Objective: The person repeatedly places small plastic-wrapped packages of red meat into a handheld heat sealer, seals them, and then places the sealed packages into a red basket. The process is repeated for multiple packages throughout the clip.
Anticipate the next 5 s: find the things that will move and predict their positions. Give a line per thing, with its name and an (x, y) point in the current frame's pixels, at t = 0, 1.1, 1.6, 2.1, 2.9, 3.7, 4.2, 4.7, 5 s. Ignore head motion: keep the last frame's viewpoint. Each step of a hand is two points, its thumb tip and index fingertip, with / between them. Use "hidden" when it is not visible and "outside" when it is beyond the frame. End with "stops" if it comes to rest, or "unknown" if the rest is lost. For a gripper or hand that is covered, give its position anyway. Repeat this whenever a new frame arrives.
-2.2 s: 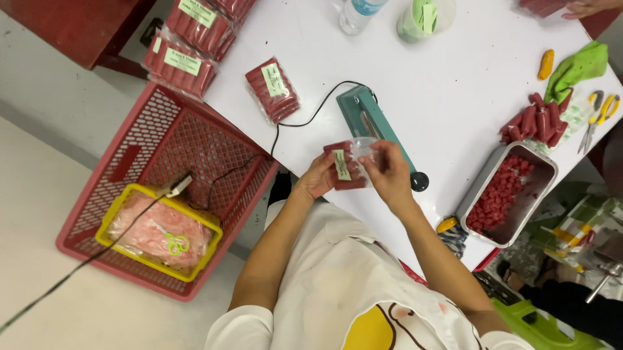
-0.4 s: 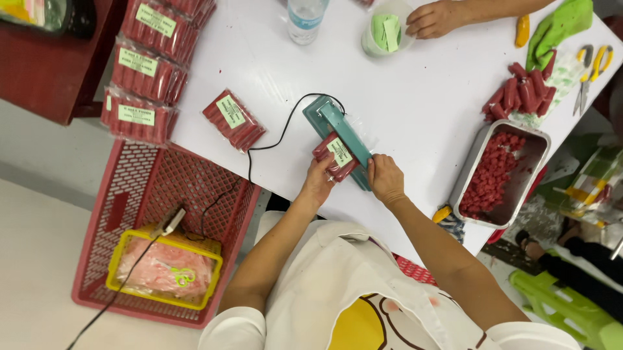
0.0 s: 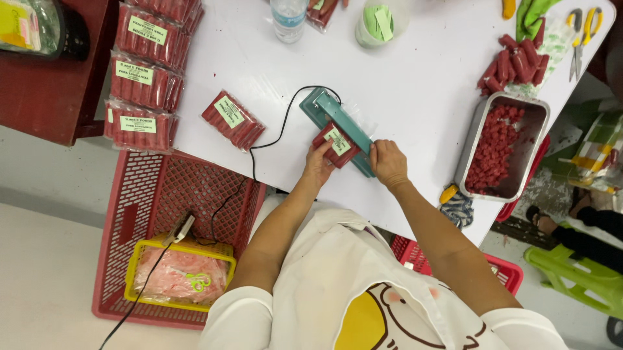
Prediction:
labelled sausage pack: (336, 145) (282, 165) (282, 165) (282, 165) (282, 165) hidden hidden hidden hidden
labelled sausage pack: (233, 121) (237, 122) (317, 172) (337, 146) (333, 144) (284, 168) (280, 165) stops
labelled sausage pack: hidden hidden (235, 123) (235, 123) (235, 123) (235, 123) (257, 136) (318, 174) (334, 156)
left hand: (334, 136)/(324, 136) (263, 169)/(259, 167) (314, 161)/(314, 156) (333, 132)/(329, 135) (330, 134)/(323, 136) (284, 167)/(277, 164) (258, 164)/(261, 168) (315, 160)/(315, 156) (328, 142)/(325, 144)
right hand: (371, 145)/(376, 148) (236, 133)/(255, 109) (356, 144)/(365, 147) (371, 144)/(380, 150) (373, 140)/(378, 148) (279, 154)/(280, 137) (257, 146)/(267, 134) (363, 143)/(368, 136) (367, 147)/(379, 150)

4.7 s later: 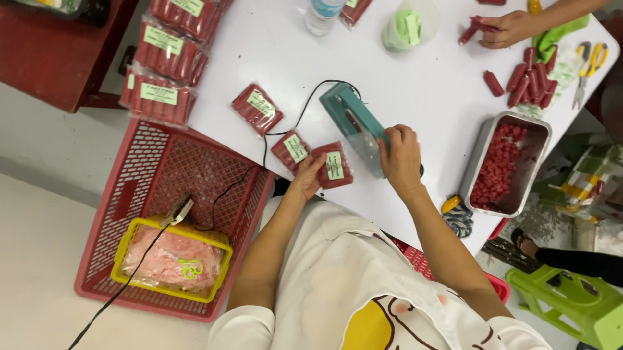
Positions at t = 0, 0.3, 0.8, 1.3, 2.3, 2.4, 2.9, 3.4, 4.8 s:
labelled sausage pack: (333, 165) (347, 152) (352, 141) (349, 142) (288, 152) stops
labelled sausage pack: (257, 108) (257, 108) (257, 108) (257, 108) (255, 110) (256, 110) (315, 145) (356, 154) (342, 160)
left hand: (331, 152)/(330, 149) (342, 138)/(337, 140) (342, 124)/(341, 130) (341, 133)/(334, 134) (296, 163)/(271, 159) (282, 159)/(263, 158) (306, 138)/(309, 128) (350, 144)/(346, 141) (337, 158)/(329, 151)
right hand: (381, 141)/(387, 133) (382, 146)/(392, 151) (378, 147)/(384, 152) (382, 143)/(386, 151) (262, 114)/(270, 92) (260, 114)/(271, 87) (321, 139)/(337, 130) (389, 139)/(399, 148) (364, 145)/(369, 134)

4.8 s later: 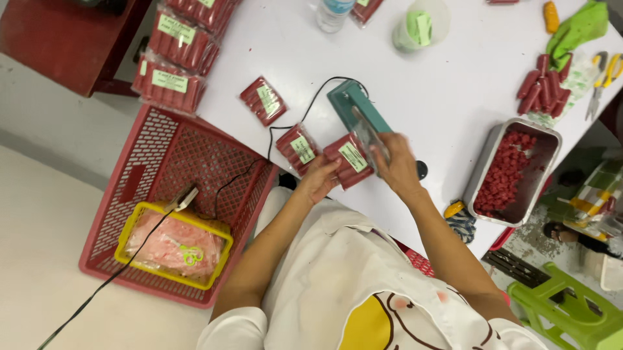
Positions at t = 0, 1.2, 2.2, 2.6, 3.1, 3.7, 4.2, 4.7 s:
labelled sausage pack: (349, 160) (300, 150) (300, 150) (300, 150) (300, 150) hidden hidden hidden
labelled sausage pack: (264, 101) (280, 118) (354, 140) (352, 140) (353, 146) (293, 150) (300, 152) (319, 172)
left hand: (344, 159)/(336, 151) (261, 129)/(252, 127) (347, 126)/(343, 126) (344, 126)/(338, 129) (348, 146)/(338, 139) (297, 150)/(281, 146) (301, 153)/(296, 150) (317, 168)/(316, 164)
right hand: (371, 147)/(378, 136) (273, 126)/(276, 111) (381, 141)/(391, 146) (380, 142)/(390, 148) (397, 136)/(401, 134) (297, 148)/(298, 130) (288, 145)/(308, 128) (322, 169)/(338, 158)

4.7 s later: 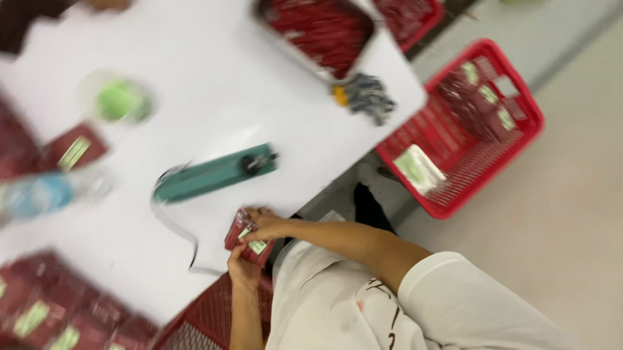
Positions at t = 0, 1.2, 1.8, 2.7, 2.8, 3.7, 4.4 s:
labelled sausage pack: (250, 236) (439, 102) (440, 96) hidden hidden hidden hidden
row of stacked sausage packs: (63, 311) (63, 311) (63, 311) (63, 311) (63, 311) (75, 304) (131, 250)
labelled sausage pack: hidden hidden hidden (5, 276) (5, 276) (12, 285) (127, 208)
left hand: (245, 238)/(245, 233) (442, 98)/(435, 102) (448, 112)/(424, 119) (211, 276)/(209, 275) (180, 313)/(191, 315) outside/(113, 344) (84, 308)/(102, 311)
right hand: (239, 245)/(247, 208) (455, 106)/(464, 99) (449, 106)/(449, 115) (155, 224)/(157, 220) (88, 214)/(86, 207) (6, 317)/(18, 282) (90, 228)/(119, 197)

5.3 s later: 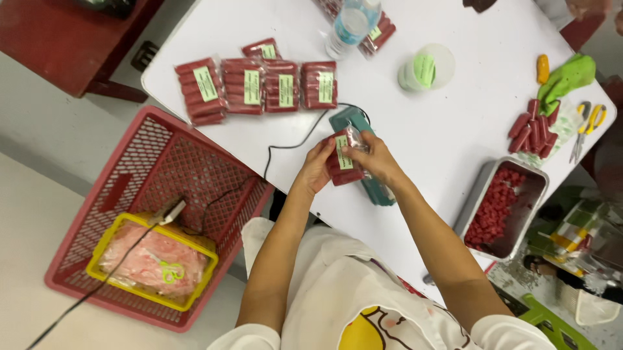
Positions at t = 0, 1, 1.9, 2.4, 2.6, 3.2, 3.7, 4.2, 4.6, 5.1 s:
teal heat sealer: (364, 156) (364, 152) (364, 150) (370, 150) (370, 150) (370, 150) (365, 150) (361, 148) (361, 147) (376, 150)
labelled sausage pack: (345, 157) (355, 165) (351, 168) (309, 159) (300, 166) (303, 161) stops
labelled sausage pack: (319, 85) (319, 85) (319, 85) (319, 85) (310, 83) (348, 175) (346, 183) (348, 164) (348, 163) (330, 179)
left hand: (336, 138)/(338, 136) (353, 149)/(344, 152) (349, 166)/(344, 159) (307, 149)/(303, 146) (304, 160)/(294, 155) (348, 157)/(351, 153) (349, 168)/(345, 166) (351, 146)/(336, 150) (344, 149)/(340, 155) (332, 164)/(327, 158)
right hand: (338, 151)/(351, 149) (390, 170)/(389, 175) (391, 169)/(394, 174) (322, 147)/(329, 130) (311, 84)/(333, 68) (354, 162)/(367, 160) (386, 169)/(394, 175) (378, 168)/(386, 176) (382, 166)/(387, 174) (327, 175)/(339, 169)

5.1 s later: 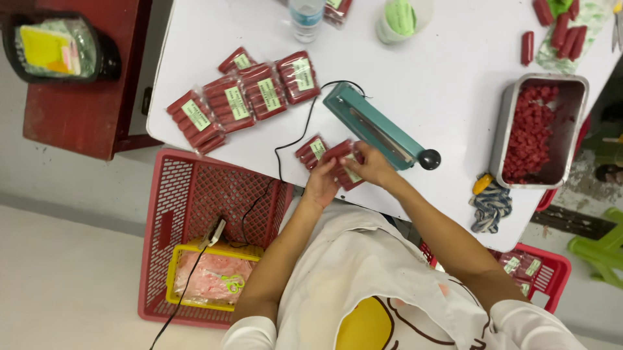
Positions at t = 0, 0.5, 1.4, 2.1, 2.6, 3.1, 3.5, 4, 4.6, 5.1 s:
labelled sausage pack: (345, 164) (320, 159) (311, 155) (311, 155) (311, 155) (311, 155) hidden hidden hidden hidden
labelled sausage pack: (298, 77) (300, 79) (357, 178) (360, 142) (359, 141) (336, 167) (315, 161) stops
labelled sausage pack: hidden hidden (295, 78) (295, 78) (295, 78) (295, 78) (291, 79) (313, 91) (356, 183) (356, 136)
left hand: (339, 152)/(334, 147) (320, 160)/(299, 159) (359, 167)/(354, 161) (356, 127)/(346, 132) (361, 133)/(351, 136) (325, 155)/(321, 152) (314, 163)/(295, 166) (292, 139)/(284, 133) (361, 172)/(356, 169) (350, 122)/(346, 127)
right hand: (341, 162)/(351, 151) (302, 82)/(318, 58) (398, 138)/(406, 131) (390, 138)/(399, 144) (397, 132)/(404, 141) (330, 164)/(336, 143) (299, 89)/(304, 66) (304, 95)/(314, 84) (395, 137)/(408, 131) (388, 136)/(401, 139)

